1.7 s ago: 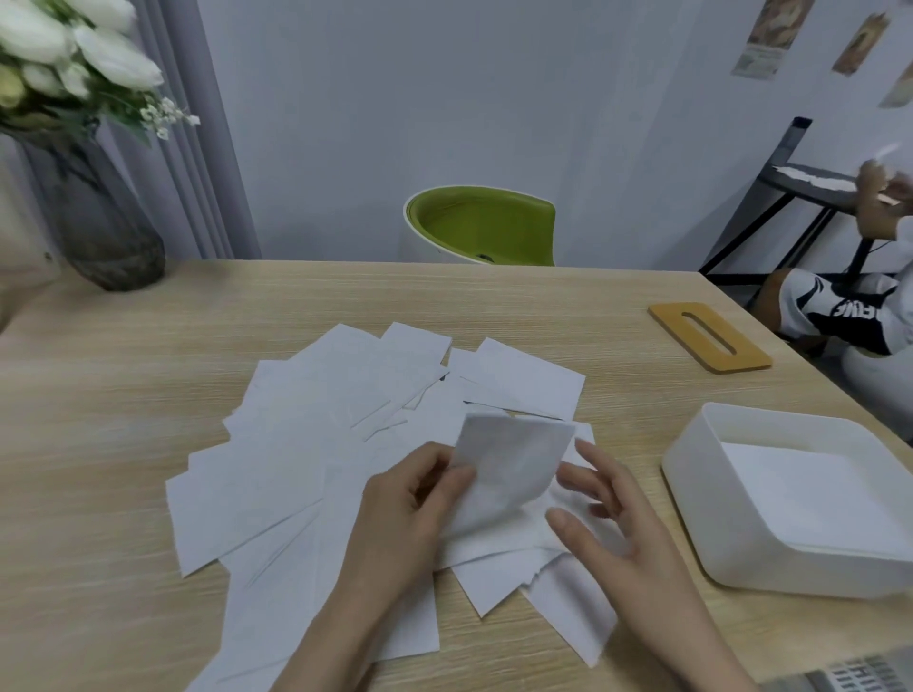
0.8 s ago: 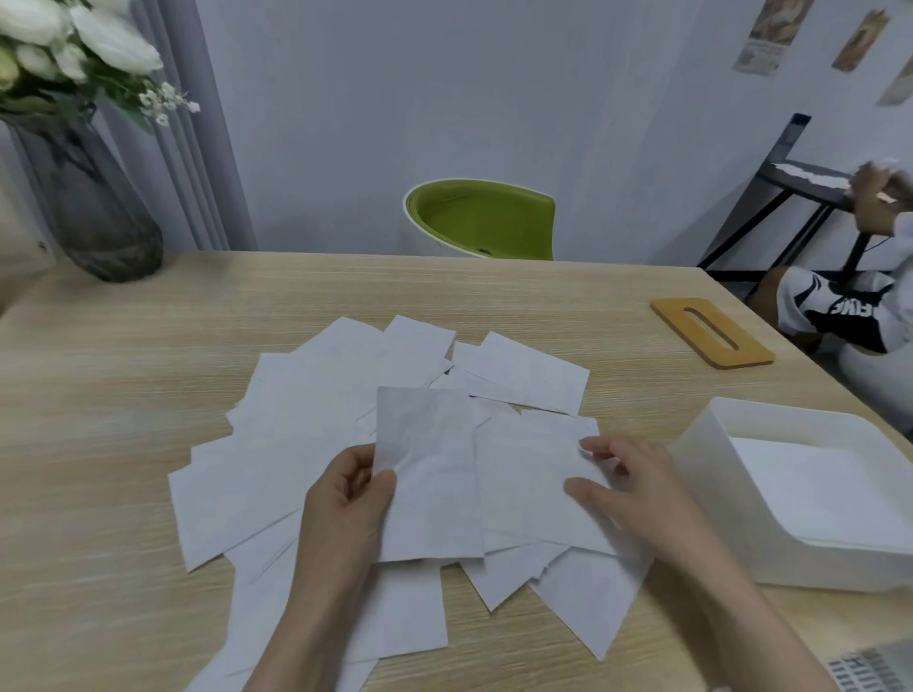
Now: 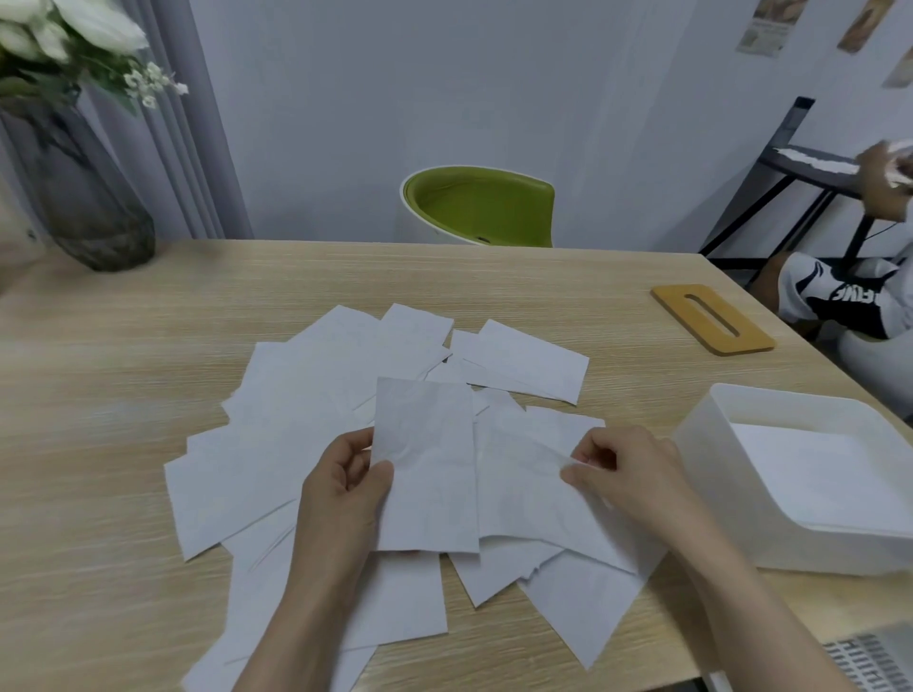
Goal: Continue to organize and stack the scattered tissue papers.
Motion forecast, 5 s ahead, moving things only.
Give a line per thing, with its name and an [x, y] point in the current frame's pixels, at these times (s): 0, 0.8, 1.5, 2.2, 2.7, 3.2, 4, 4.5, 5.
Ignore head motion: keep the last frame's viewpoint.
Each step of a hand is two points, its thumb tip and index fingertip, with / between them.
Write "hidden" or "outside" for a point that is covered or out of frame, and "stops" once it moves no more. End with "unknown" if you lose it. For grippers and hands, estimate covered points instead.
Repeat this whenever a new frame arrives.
stack of white tissues: [425, 465] [425, 470] [424, 468] [429, 464] [428, 469] [424, 476] [428, 464] [404, 454] [402, 454]
white tissue sheet: [549, 499] [570, 509] [529, 442] [433, 461] hidden hidden hidden hidden hidden
white tissue sheet: hidden hidden hidden hidden hidden hidden hidden [524, 492] [527, 472]
left hand: [385, 466]/[392, 439] [384, 471]/[391, 435] [385, 455]/[390, 430] [374, 452]/[389, 430] [378, 451]/[385, 429] [384, 451]/[408, 441] [402, 457]/[414, 447] [376, 457]/[386, 444] [375, 460]/[383, 441]
right hand: [562, 466]/[580, 475] [584, 489]/[591, 499] [559, 441]/[561, 446] [467, 455]/[469, 462] [471, 460]/[463, 456] [465, 471]/[443, 449] [465, 456]/[459, 415] [498, 469]/[515, 434] [576, 450]/[586, 457]

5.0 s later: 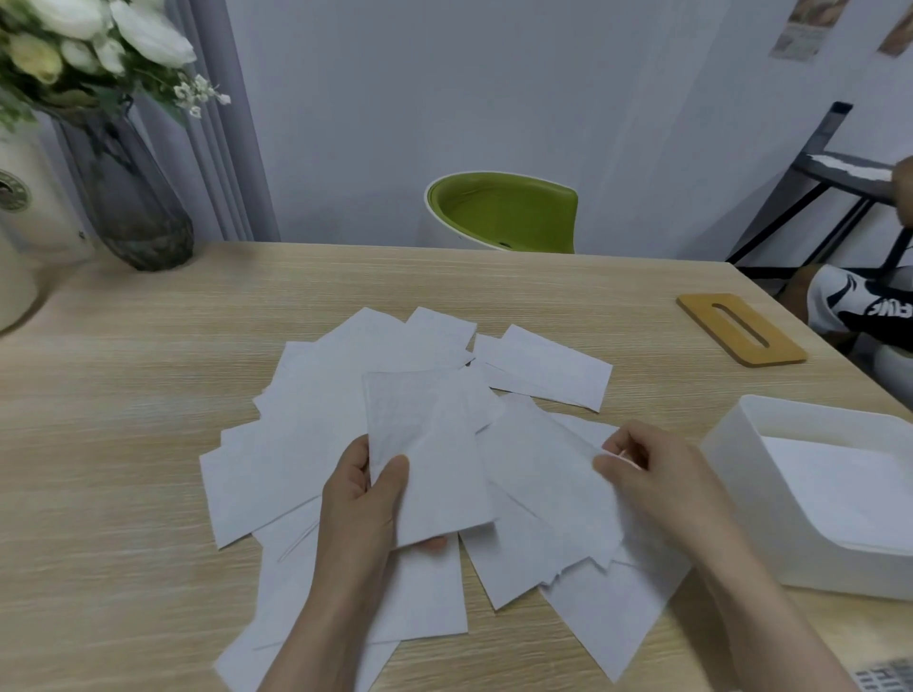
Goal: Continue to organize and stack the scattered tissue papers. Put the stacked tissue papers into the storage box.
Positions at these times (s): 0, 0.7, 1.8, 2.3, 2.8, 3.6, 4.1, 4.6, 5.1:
stack of white tissues: [427, 455] [438, 460] [438, 462] [440, 464] [475, 479] [531, 460] [530, 469] [547, 457] [681, 430]
white tissue sheet: [549, 478] [564, 469] [439, 461] hidden hidden hidden hidden hidden hidden
left hand: [400, 460]/[408, 442] [411, 465]/[415, 443] [405, 449]/[413, 427] [426, 448]/[425, 423] [435, 448]/[424, 408] [481, 439]/[486, 430] [474, 465]/[483, 451] [487, 443]/[500, 418] [607, 424]/[625, 394]
right hand: [599, 458]/[609, 465] [606, 467]/[604, 477] [482, 461]/[482, 454] [450, 467]/[505, 398] [524, 458]/[482, 430] [590, 460]/[583, 441] [592, 483]/[583, 490] [621, 472]/[604, 466] [779, 439]/[788, 418]

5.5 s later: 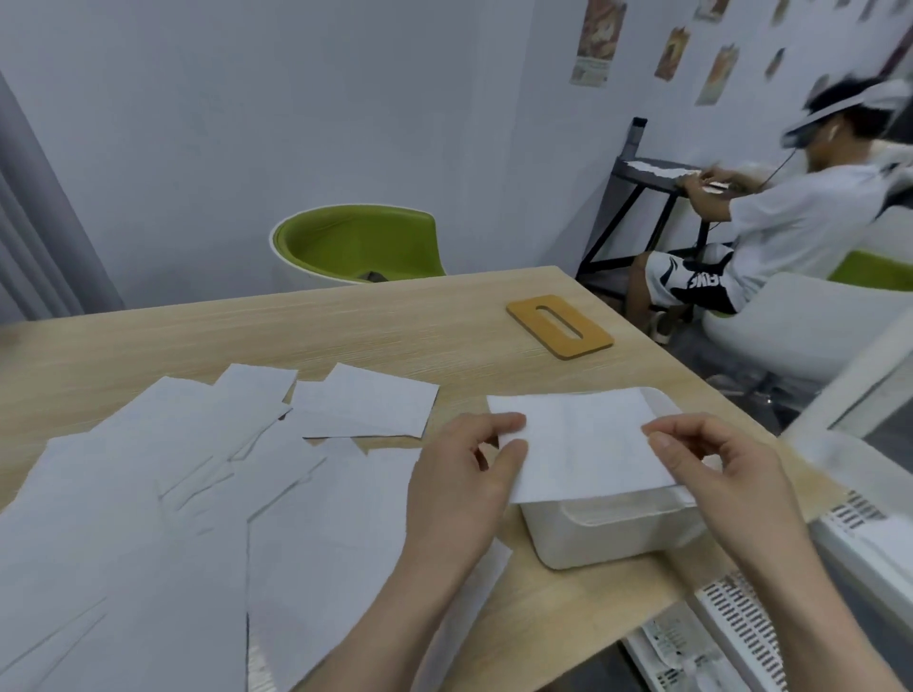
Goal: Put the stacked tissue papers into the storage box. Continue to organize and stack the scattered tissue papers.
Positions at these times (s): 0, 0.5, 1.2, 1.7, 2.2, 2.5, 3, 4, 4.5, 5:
stack of white tissues: [582, 444] [619, 466] [614, 468] [624, 462] stops
stack of white tissues: hidden hidden hidden hidden [385, 506] [383, 514] [394, 496] [284, 537] [260, 531] [255, 533]
left hand: [520, 439]/[533, 416] [579, 444]/[573, 460] [580, 452]/[577, 462] [362, 504]/[379, 484] [290, 538]/[307, 519] [289, 548]/[306, 530] [279, 534]/[293, 516] [246, 520]/[260, 509] [215, 525]/[228, 504] [205, 525]/[199, 490]
right hand: [653, 439]/[645, 432] [683, 455]/[668, 460] [664, 449]/[667, 473] [472, 524]/[468, 515] [398, 502]/[412, 459] [386, 501]/[413, 467] [422, 464]/[412, 470] [318, 526]/[314, 516] [381, 513]/[401, 473] [389, 518]/[397, 489]

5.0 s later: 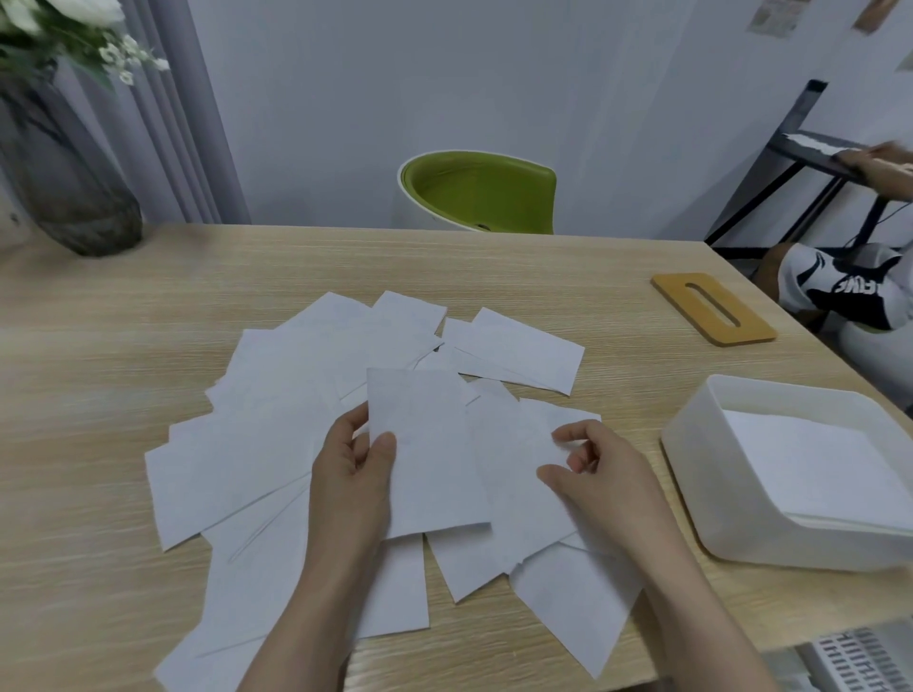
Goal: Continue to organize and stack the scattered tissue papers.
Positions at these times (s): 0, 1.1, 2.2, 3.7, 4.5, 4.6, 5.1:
stack of white tissues: [425, 451] [343, 444] [347, 451] [418, 454] [428, 460] stops
white tissue sheet: hidden [507, 484] [525, 492] [550, 444] [440, 453] stops
left hand: [385, 434]/[384, 401] [301, 432]/[305, 405] [304, 434]/[307, 405] [366, 434]/[385, 409] [376, 440]/[393, 411] [378, 437]/[393, 410] [366, 425]/[390, 408]
right hand: [543, 467]/[552, 441] [592, 522]/[562, 503] [558, 476]/[566, 417] [608, 442]/[594, 441] [488, 479]/[475, 491] [484, 478]/[480, 478] [465, 490]/[468, 475]

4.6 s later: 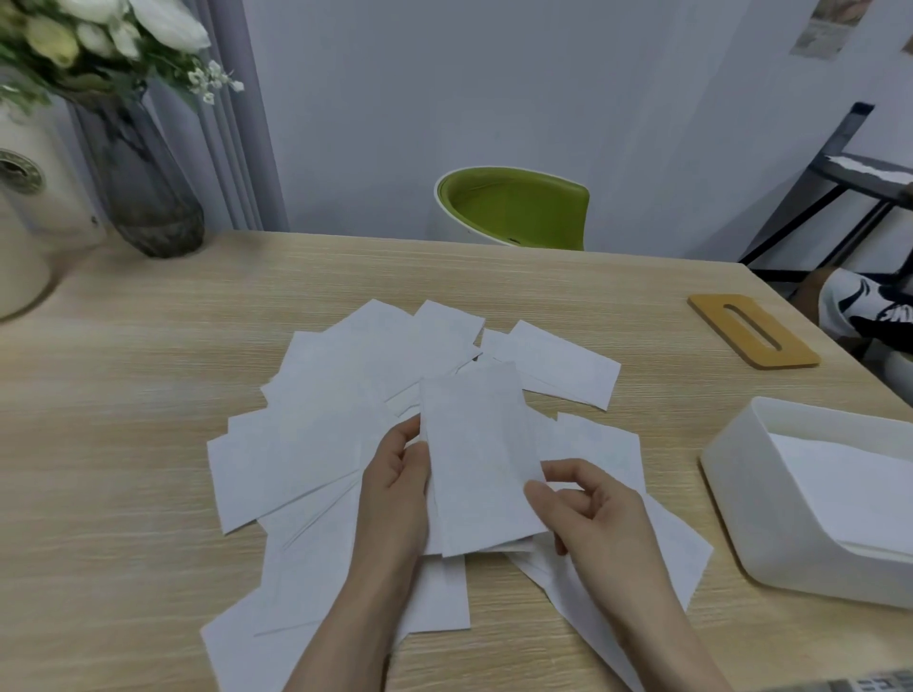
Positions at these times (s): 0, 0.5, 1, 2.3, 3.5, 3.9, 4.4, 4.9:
white tissue sheet: [601, 459] [601, 459] [601, 459] [610, 491] [587, 442] [487, 470] [484, 471] hidden
left hand: [423, 440]/[438, 415] [413, 427]/[437, 413] [418, 436]/[434, 412] [446, 455]/[460, 438] [433, 445]/[441, 417] [426, 441]/[444, 418] [432, 439]/[445, 418] [437, 442]/[455, 418]
right hand: [528, 485]/[525, 485] [508, 496]/[511, 482] [489, 493]/[532, 428] [603, 483]/[627, 458] [615, 443]/[622, 445] [518, 464]/[522, 466] [514, 462]/[518, 467] [500, 469]/[550, 420]

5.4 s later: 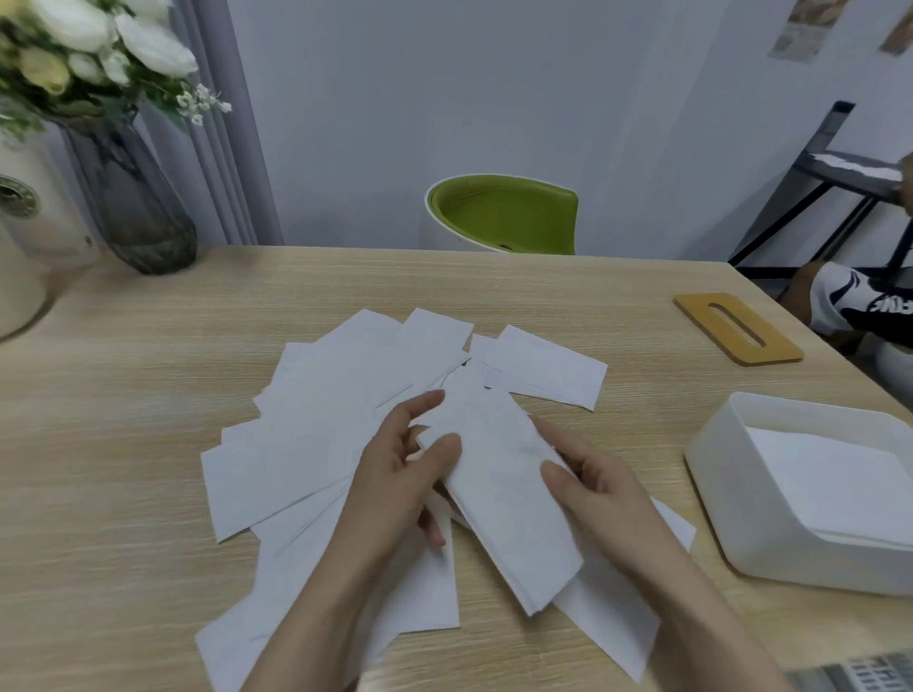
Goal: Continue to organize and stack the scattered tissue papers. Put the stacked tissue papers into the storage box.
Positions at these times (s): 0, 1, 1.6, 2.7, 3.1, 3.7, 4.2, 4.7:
stack of white tissues: [499, 494] [520, 475] [529, 463] [611, 422] [830, 450] [852, 491] [848, 486] [848, 481]
left hand: [459, 437]/[448, 391] [459, 449]/[439, 383] [461, 456]/[446, 393] [518, 407]/[537, 387] [750, 421]/[771, 403] [784, 445]/[773, 458] [823, 459]/[779, 478] [792, 444]/[789, 428]
right hand: [538, 464]/[514, 419] [572, 474]/[592, 412] [571, 481]/[603, 411] [691, 436]/[684, 429] outside/[911, 456] outside/[900, 491] outside/[903, 522] [901, 488]/[894, 495]

